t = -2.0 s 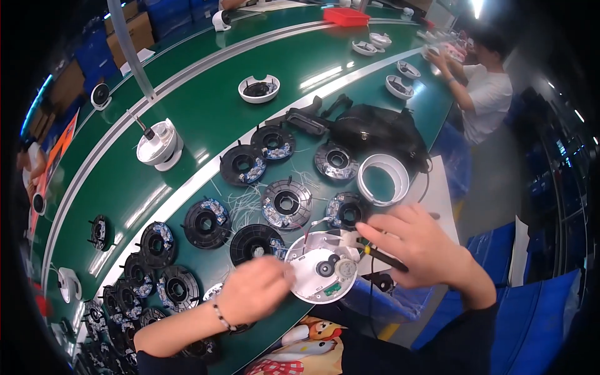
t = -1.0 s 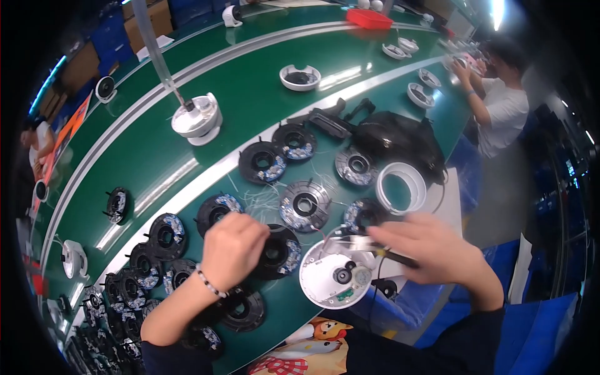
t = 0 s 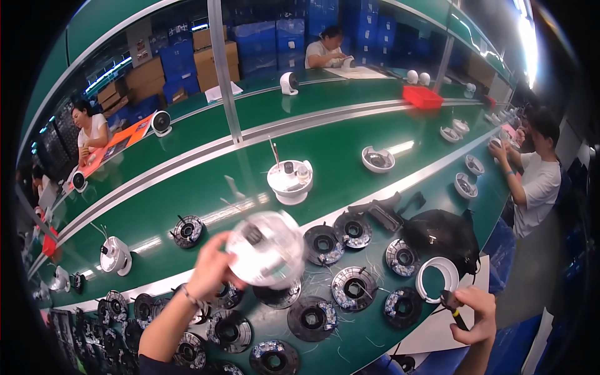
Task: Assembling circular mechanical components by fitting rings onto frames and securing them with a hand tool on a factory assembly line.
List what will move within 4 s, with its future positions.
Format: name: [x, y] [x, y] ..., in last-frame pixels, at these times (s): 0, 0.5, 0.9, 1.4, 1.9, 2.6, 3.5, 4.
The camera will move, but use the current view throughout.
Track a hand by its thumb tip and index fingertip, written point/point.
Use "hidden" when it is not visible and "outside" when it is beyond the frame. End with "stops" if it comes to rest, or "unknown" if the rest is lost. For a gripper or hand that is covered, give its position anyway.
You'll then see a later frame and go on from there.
black and yellow cutting pliers: [454, 309] [407, 293] [309, 190] [304, 161] [304, 165] [328, 145] outside outside
white round camera housing: [265, 248] [227, 187] stops
black disc with circuit board: [187, 231] [187, 231] [187, 231] [187, 231] [187, 231] [187, 231] [165, 282] outside
left hand: [234, 254]/[237, 235] [207, 197]/[198, 195] [271, 177]/[271, 177] [287, 160]/[285, 161] [291, 161]/[289, 161] [273, 316]/[282, 312] [188, 277]/[196, 255] outside
right hand: [453, 326]/[457, 293] [416, 309]/[407, 281] [330, 203]/[309, 182] [326, 162]/[308, 159] [320, 164]/[314, 160] [351, 144]/[324, 132] outside outside

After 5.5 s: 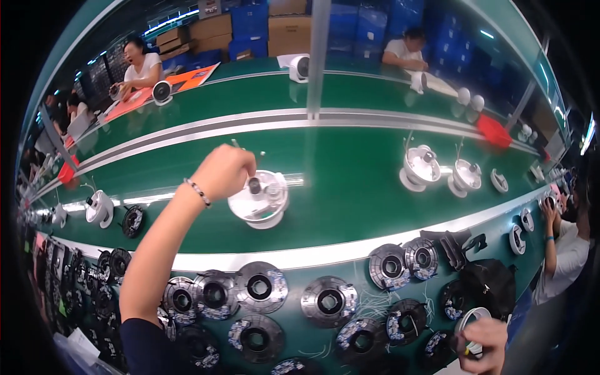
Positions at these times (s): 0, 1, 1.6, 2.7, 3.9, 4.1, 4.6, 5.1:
black and yellow cutting pliers: [466, 349] [305, 162] [292, 178] [195, 192] [168, 269] [199, 257] [157, 215] [166, 207]
white round camera housing: [98, 207] [98, 207] [98, 207] [98, 207] [98, 207] [98, 207] [98, 207] [155, 202]
black disc with circuit board: [133, 220] [133, 220] [133, 220] [133, 220] [260, 336] [272, 324] [224, 341] [224, 341]
left hand: [239, 170]/[249, 173] [270, 180]/[271, 181] [276, 177]/[276, 178] [130, 200]/[133, 195] [265, 321]/[272, 312] [279, 314]/[286, 297] [157, 245]/[161, 238] [152, 208]/[157, 201]
right hand: [460, 352]/[466, 331] [331, 163]/[309, 155] [317, 182]/[291, 181] [221, 192]/[191, 180] [203, 271]/[188, 251] [265, 259]/[187, 226] [185, 220]/[152, 200] [185, 208]/[162, 196]

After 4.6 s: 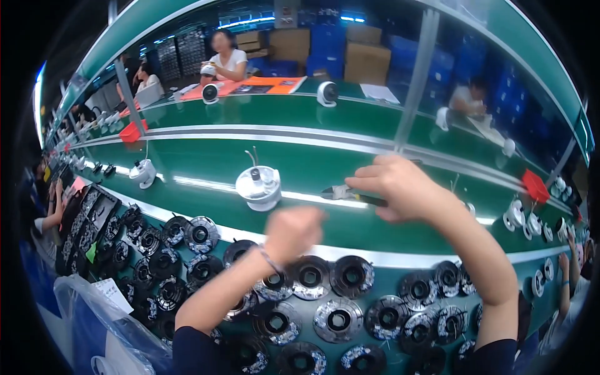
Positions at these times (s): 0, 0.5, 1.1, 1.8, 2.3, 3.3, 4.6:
black and yellow cutting pliers: [354, 196] [330, 193] [314, 202] [318, 198] [331, 203] outside outside
white round camera housing: [258, 187] [277, 189] [300, 194] [316, 194] [327, 197] [363, 193] [363, 193]
left hand: [314, 224]/[322, 219] [265, 194]/[267, 189] [289, 200]/[286, 195] [299, 190]/[297, 196] [312, 191]/[310, 195] [419, 324]/[425, 322] [417, 371]/[427, 372]
right hand: [383, 204]/[357, 184] [356, 198]/[331, 184] [333, 213]/[318, 197] [329, 213]/[327, 207] [342, 217]/[337, 208] outside outside

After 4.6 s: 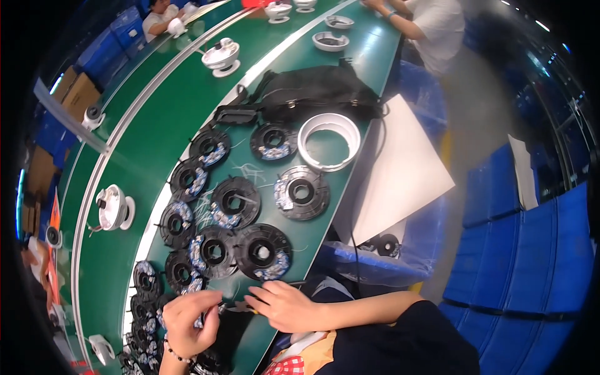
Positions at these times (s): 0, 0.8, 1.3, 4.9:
black and yellow cutting pliers: [251, 308] [250, 295] stops
black disc with circuit board: [301, 192] [301, 192] [301, 192] [386, 198]
white foam sheet: [394, 178] [394, 173] [376, 173] hidden
left hand: [211, 306]/[217, 299] [290, 214]/[290, 179] [259, 209]/[259, 175] unknown
right hand: [271, 315]/[250, 296] [429, 191]/[452, 197] [401, 202]/[408, 213] [392, 202]/[389, 204]

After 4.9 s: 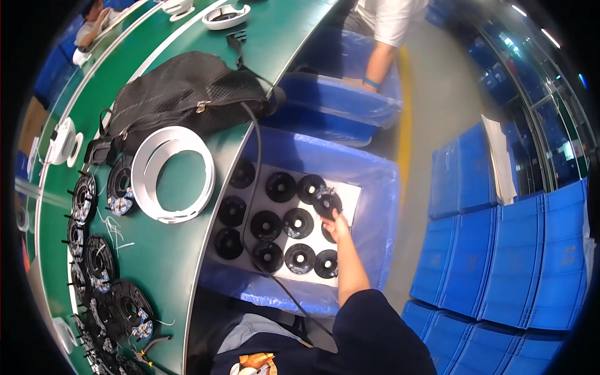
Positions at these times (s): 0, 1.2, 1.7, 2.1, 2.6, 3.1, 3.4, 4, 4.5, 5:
white foam sheet: hidden [36, 251] hidden [514, 157] [387, 220] [329, 223] [309, 228] [304, 232] [290, 257] [290, 257]
right hand: [335, 207]/[333, 208] outside/[144, 244] unknown

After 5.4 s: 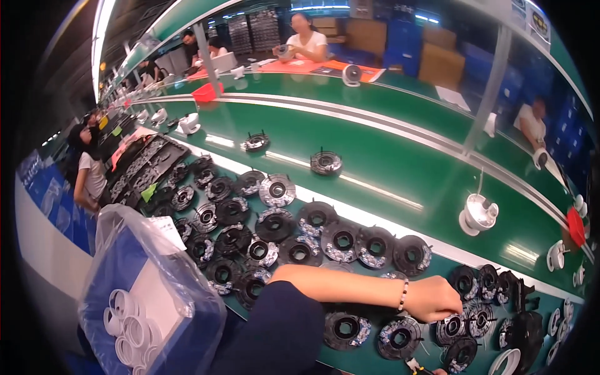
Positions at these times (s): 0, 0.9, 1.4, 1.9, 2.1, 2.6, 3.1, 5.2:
black and yellow cutting pliers: [417, 367] [509, 200] [497, 201] [524, 191] [570, 241] outside [478, 353] [478, 353]
left hand: [447, 314]/[454, 311] [478, 198]/[477, 197] [484, 195]/[483, 197] [496, 200]/[494, 200] [500, 281]/[508, 283] [503, 313]/[511, 307] [472, 313]/[484, 315] [415, 266]/[433, 264]
right hand: outside [519, 213]/[515, 197] [509, 208]/[503, 199] [534, 203]/[529, 192] [570, 264]/[573, 241] outside [460, 364]/[476, 356] outside

